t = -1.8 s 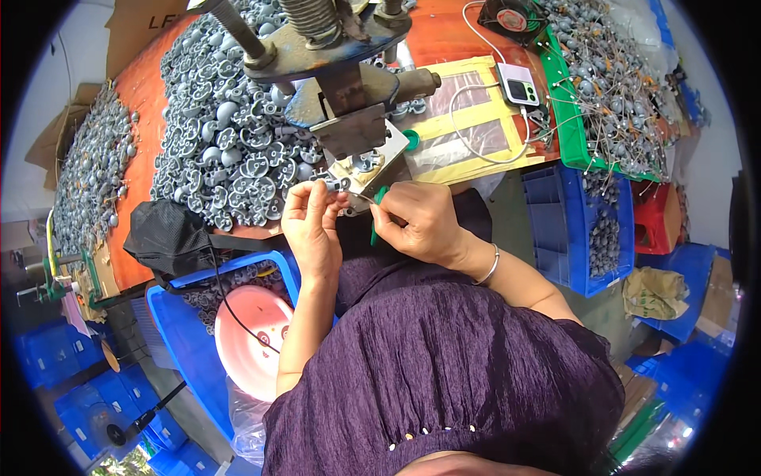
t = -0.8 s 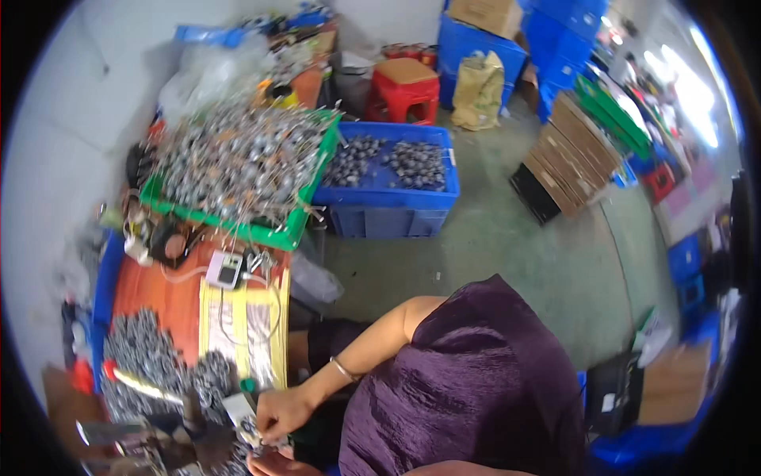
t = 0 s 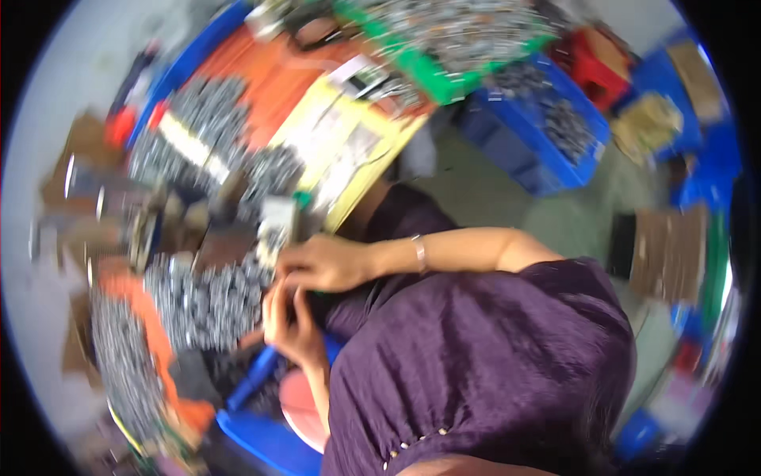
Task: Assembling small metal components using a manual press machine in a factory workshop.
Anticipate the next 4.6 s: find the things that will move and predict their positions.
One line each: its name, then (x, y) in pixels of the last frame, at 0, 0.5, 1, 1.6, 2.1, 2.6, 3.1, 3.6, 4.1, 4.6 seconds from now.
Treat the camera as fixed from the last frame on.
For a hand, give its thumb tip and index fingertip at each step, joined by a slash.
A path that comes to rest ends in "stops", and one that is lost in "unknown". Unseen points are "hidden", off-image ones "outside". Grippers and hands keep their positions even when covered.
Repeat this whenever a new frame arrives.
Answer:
press lever with red knob: (190, 145) (190, 145) (191, 153) (208, 181) stops
grey plastic half shell: (274, 260) (280, 254) (273, 246) (306, 274) hidden hidden hidden hidden hidden hidden
thin metal rod with grey ball end: hidden hidden hidden hidden hidden hidden (391, 179) (369, 234) (318, 271) (305, 274)
grey plastic half shell: hidden hidden hidden hidden hidden hidden (243, 275) (253, 260) (276, 249) (276, 249)
left hand: (295, 288)/(283, 280) (282, 260)/(273, 253) (280, 258)/(273, 252) (307, 292)/(319, 290) (149, 381)/(135, 377) (205, 268)/(185, 254) (259, 273)/(235, 274) (272, 256)/(237, 258) (230, 272)/(218, 269) (244, 277)/(229, 271)
right hand: (292, 277)/(292, 269) (293, 254)/(297, 248) (157, 163)/(162, 140) (304, 25)/(303, 22) outside outside (382, 159)/(366, 176) (358, 248)/(343, 248) (329, 275)/(328, 285) (316, 269)/(320, 272)

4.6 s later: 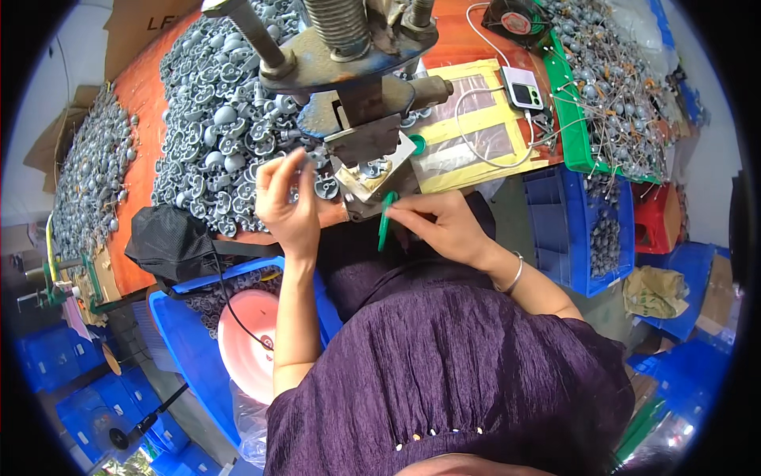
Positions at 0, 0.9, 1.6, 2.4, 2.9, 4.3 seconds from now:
press lever with red knob: (416, 57) (416, 57) hidden hidden (488, 227) hidden
thin metal rod with grey ball end: (380, 213) (379, 205) (364, 190) hidden hidden hidden
grey plastic half shell: (310, 158) (387, 188) (371, 177) (366, 162) (354, 175) hidden
left hand: (310, 170)/(301, 153) (383, 217)/(384, 197) (368, 201)/(361, 183) (365, 178)/(361, 166) (365, 176)/(357, 163) (360, 285)/(350, 259)
right hand: (398, 216)/(395, 221) (394, 192)/(390, 206) (379, 190)/(375, 179) (425, 51)/(414, 59) (436, 210)/(465, 211) (579, 38)/(588, 44)

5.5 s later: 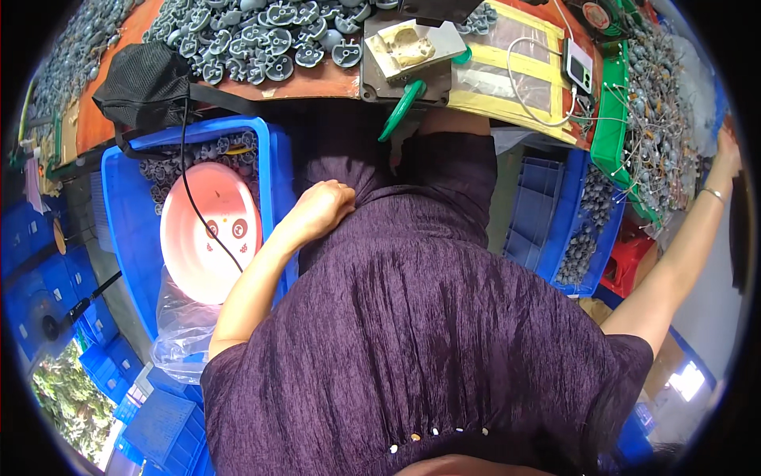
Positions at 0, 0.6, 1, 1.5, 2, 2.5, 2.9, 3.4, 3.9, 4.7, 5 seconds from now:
thin metal rod with grey ball end: hidden hidden (577, 124) (553, 121) (511, 128) (503, 113) (454, 132) (427, 129) (433, 100) (407, 101) (402, 111)
grey plastic half shell: hidden hidden hidden hidden (394, 40) (401, 46) (413, 39) stops
grey plastic half shell: hidden hidden hidden hidden hidden hidden hidden hidden outside (396, 86) (430, 90)
left hand: (349, 201)/(343, 200) (332, 160)/(332, 154) outside outside (405, 56)/(394, 36) (414, 63)/(408, 41) (415, 59)/(410, 40) outside outside (383, 87)/(389, 66) (397, 96)/(409, 76)

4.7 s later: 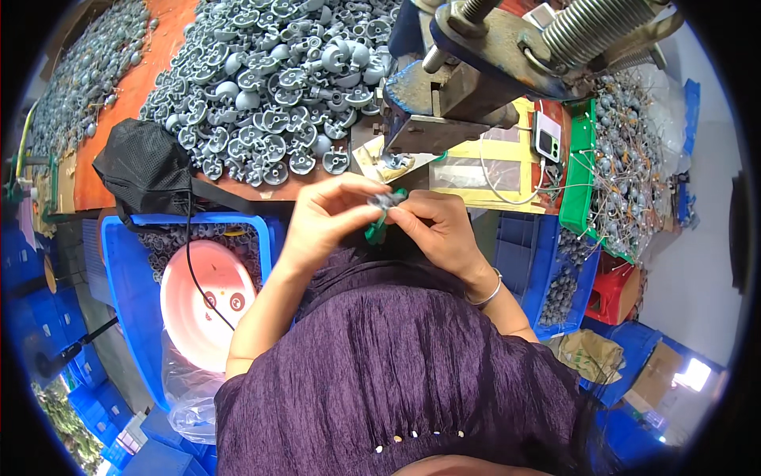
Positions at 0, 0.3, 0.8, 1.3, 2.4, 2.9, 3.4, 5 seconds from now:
thin metal rod with grey ball end: (392, 211) (388, 224) (387, 198) hidden (370, 192) hidden hidden hidden
grey plastic half shell: (383, 200) (412, 199) (396, 183) (394, 161) (370, 177) hidden hidden hidden
left hand: (371, 204)/(377, 183) (384, 214)/(394, 197) (389, 203)/(387, 179) (382, 170)/(381, 156) (378, 217)/(371, 226) (96, 107)/(96, 89) (258, 70)/(251, 54) (384, 162)/(396, 141)
right hand: (397, 212)/(400, 219) (420, 196)/(409, 193) (400, 188)/(400, 175) (404, 179)/(412, 180) (588, 88)/(586, 76) (640, 140)/(638, 143) (708, 147)/(705, 147) unknown

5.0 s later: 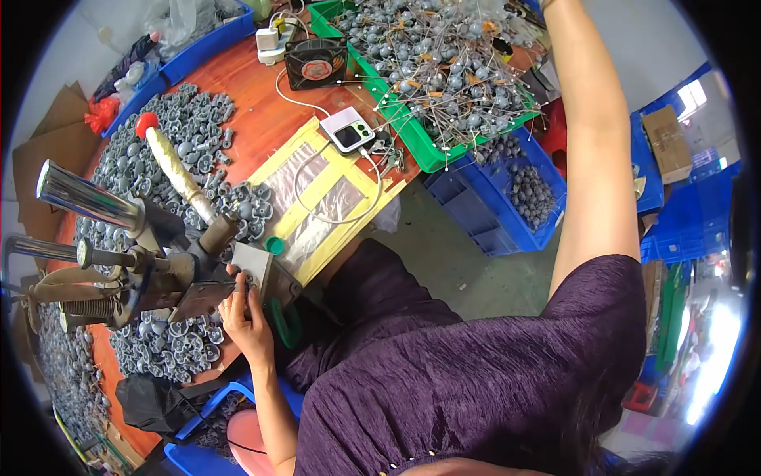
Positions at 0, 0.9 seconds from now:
left hand: (255, 290)/(246, 272) (173, 295)/(158, 289)

